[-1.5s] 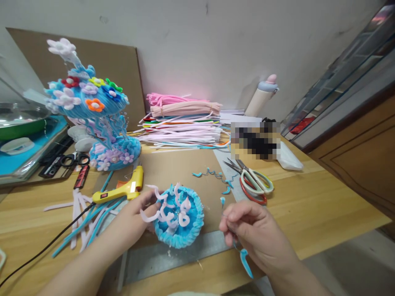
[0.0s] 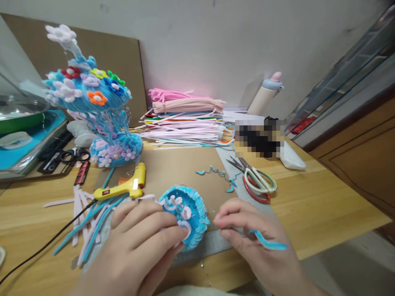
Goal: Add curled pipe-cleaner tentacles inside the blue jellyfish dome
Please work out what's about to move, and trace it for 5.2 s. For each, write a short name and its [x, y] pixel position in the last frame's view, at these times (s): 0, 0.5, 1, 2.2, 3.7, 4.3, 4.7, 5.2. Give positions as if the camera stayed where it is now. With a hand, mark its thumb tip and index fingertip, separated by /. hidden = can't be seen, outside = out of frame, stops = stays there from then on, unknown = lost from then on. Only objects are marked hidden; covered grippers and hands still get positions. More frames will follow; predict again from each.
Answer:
blue pipe-cleaner jellyfish dome: [184, 217] [177, 221] [178, 221] [175, 221] [181, 219] [182, 219] [182, 220] [188, 219]
curled blue pipe-cleaner tentacle: [247, 233] [219, 245] [203, 239] [198, 233] [200, 226] [200, 232] [204, 233] [209, 227]
left hand: [173, 235]/[189, 234] [171, 247]/[176, 254] [170, 251]/[174, 259] [160, 265]/[168, 274] [162, 261]/[179, 267] [165, 257]/[176, 264] [169, 254]/[177, 262] [152, 211]/[155, 195]
right hand: [222, 229]/[214, 228] [201, 239]/[195, 242] [193, 229]/[187, 231] [191, 226]/[187, 228] [195, 218]/[190, 216] [200, 217]/[197, 218] [201, 216]/[197, 218] [202, 218]/[195, 210]

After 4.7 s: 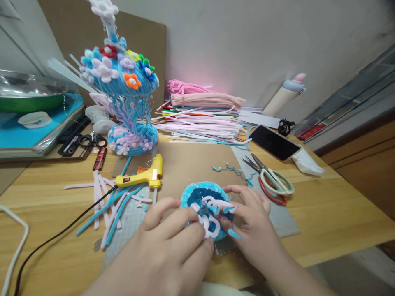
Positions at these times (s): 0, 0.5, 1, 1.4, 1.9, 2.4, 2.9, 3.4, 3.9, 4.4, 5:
curled blue pipe-cleaner tentacle: [226, 226] [232, 221] [233, 216] [232, 214] [231, 212] stops
left hand: [211, 242]/[213, 251] [183, 199]/[183, 184] [192, 197]/[198, 187] [199, 201]/[198, 190] [200, 200]/[200, 192] stops
right hand: [222, 210]/[218, 212] [224, 212]/[216, 203] [222, 209]/[214, 203] [224, 209]/[213, 200] [220, 208]/[212, 201] [219, 209]/[212, 202] [217, 206]/[211, 200] [217, 206]/[212, 196] [217, 205]/[211, 193] stops

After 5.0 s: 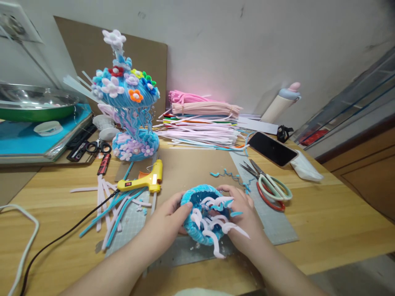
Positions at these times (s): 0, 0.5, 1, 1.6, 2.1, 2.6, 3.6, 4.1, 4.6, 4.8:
curled blue pipe-cleaner tentacle: [226, 215] [226, 215] [226, 215] [226, 216] [226, 216] [221, 217] [223, 224] stops
right hand: [214, 210]/[209, 197] [214, 210]/[209, 197] [214, 210]/[209, 197] [227, 213]/[221, 207] [238, 215]/[231, 213] [221, 227]/[222, 222] [232, 224]/[225, 214] [231, 226]/[221, 218] [230, 228]/[218, 215] [232, 229]/[218, 216]

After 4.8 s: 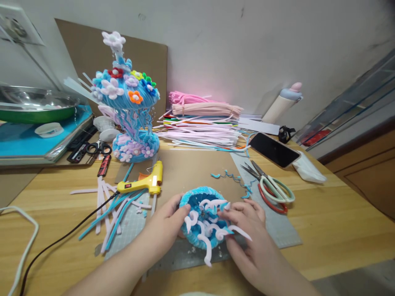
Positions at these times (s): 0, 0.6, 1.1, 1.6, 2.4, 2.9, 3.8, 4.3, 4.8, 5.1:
blue pipe-cleaner jellyfish dome: [204, 217] [203, 218] [204, 217] [199, 204] [200, 196] [205, 191] stops
yellow hot glue gun: [146, 183] [146, 183] [146, 183] [146, 183] [146, 183] [146, 183] [148, 181] [136, 175] [143, 217] [157, 231]
curled blue pipe-cleaner tentacle: [249, 189] [249, 189] [249, 189] [249, 189] [249, 189] [265, 195] [290, 179] [290, 181] hidden hidden
left hand: [196, 206]/[196, 199] [197, 205]/[196, 200] [196, 206]/[196, 200] [189, 196]/[187, 188] [196, 198]/[184, 189] [205, 207]/[183, 188] [140, 188]/[143, 178] [132, 183]/[129, 167] [146, 225]/[144, 217] [152, 246]/[161, 246]
right hand: [233, 233]/[219, 219] [233, 232]/[218, 218] [233, 232]/[218, 219] [246, 178]/[239, 174] [232, 171]/[227, 170] [236, 178]/[236, 179] [267, 151]/[263, 153] [257, 155]/[253, 155] [261, 210]/[258, 206] [269, 222]/[261, 214]

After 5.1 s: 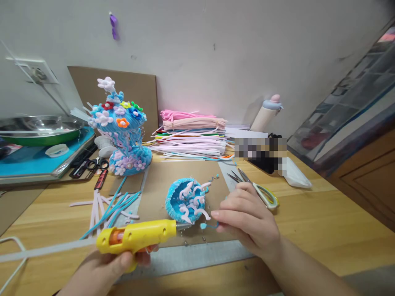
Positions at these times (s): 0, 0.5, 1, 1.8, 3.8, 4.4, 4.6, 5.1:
yellow hot glue gun: [137, 237] [137, 244] [138, 248] [136, 248] hidden [143, 190] [146, 191] [141, 192]
curled blue pipe-cleaner tentacle: [214, 225] [203, 228] [201, 232] [201, 235] [221, 194] [232, 188] [234, 189] [233, 185]
left hand: [131, 250]/[142, 252] [131, 247]/[145, 243] [132, 252]/[142, 260] [126, 256]/[143, 261] unknown
right hand: [218, 225]/[212, 218] [212, 233]/[204, 227] [212, 237]/[205, 233] [213, 241]/[205, 236] [226, 197]/[223, 194] [231, 175]/[228, 174] [232, 173]/[229, 172] [243, 172]/[240, 171]

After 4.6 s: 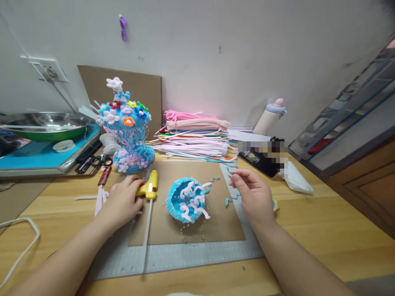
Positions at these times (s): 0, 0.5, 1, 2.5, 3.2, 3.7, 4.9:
blue pipe-cleaner jellyfish dome: [186, 200] [185, 199] [185, 198] [179, 200] [180, 199] [178, 205] [180, 205]
curled blue pipe-cleaner tentacle: [234, 189] [236, 188] [228, 190] [222, 203] [228, 196] [222, 204] [206, 213]
left hand: [137, 195]/[145, 184] [176, 202]/[170, 188] [173, 199]/[174, 192] [164, 195]/[162, 190] [172, 197]/[169, 192] [173, 212]/[165, 186] [174, 204]/[169, 190]
right hand: [233, 174]/[230, 173] [244, 174]/[241, 172] [228, 188]/[225, 187] [224, 204]/[217, 198] [231, 197]/[224, 191] [223, 203]/[220, 204] [218, 216]/[211, 218]

